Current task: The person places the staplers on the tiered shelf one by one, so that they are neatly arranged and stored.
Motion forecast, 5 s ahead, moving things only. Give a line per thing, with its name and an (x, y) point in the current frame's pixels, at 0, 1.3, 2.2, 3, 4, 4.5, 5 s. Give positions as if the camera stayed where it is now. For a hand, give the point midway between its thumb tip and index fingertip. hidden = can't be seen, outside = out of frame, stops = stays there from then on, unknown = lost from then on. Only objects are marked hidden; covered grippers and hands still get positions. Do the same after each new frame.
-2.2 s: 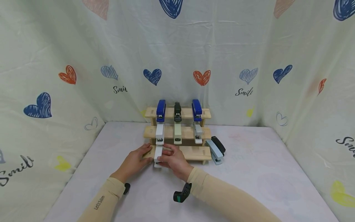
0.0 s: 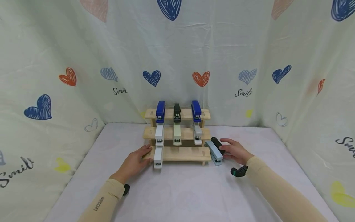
black stapler: (218, 146) (218, 145) (224, 146) (231, 146) (207, 163) (194, 164) (184, 160)
right hand: (219, 145) (218, 146) (225, 145) (234, 145) (208, 164) (194, 164) (183, 160)

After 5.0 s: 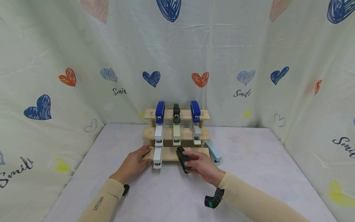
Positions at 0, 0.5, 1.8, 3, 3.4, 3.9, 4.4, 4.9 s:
black stapler: (184, 160) (180, 158) (176, 157) stops
right hand: (182, 160) (178, 157) (174, 158) (173, 156) (173, 156) (174, 156) (191, 156) (218, 149)

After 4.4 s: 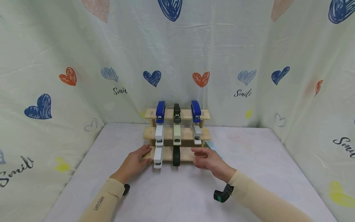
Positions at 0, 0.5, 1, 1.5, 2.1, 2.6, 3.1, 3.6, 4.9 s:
light blue stapler: (211, 147) (211, 147) (211, 147) (214, 152) (214, 153) (215, 153) (221, 154) (224, 153) (202, 159)
right hand: (192, 156) (219, 149) (218, 151) (215, 150) (214, 153) (215, 153) (222, 154) (224, 154) (202, 158)

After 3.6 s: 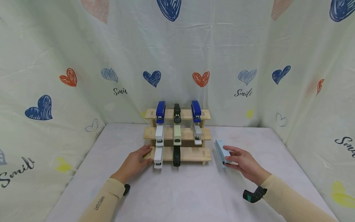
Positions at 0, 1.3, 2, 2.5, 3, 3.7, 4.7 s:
light blue stapler: (223, 153) (202, 159) (199, 157) stops
right hand: (224, 154) (202, 158) (198, 158) stops

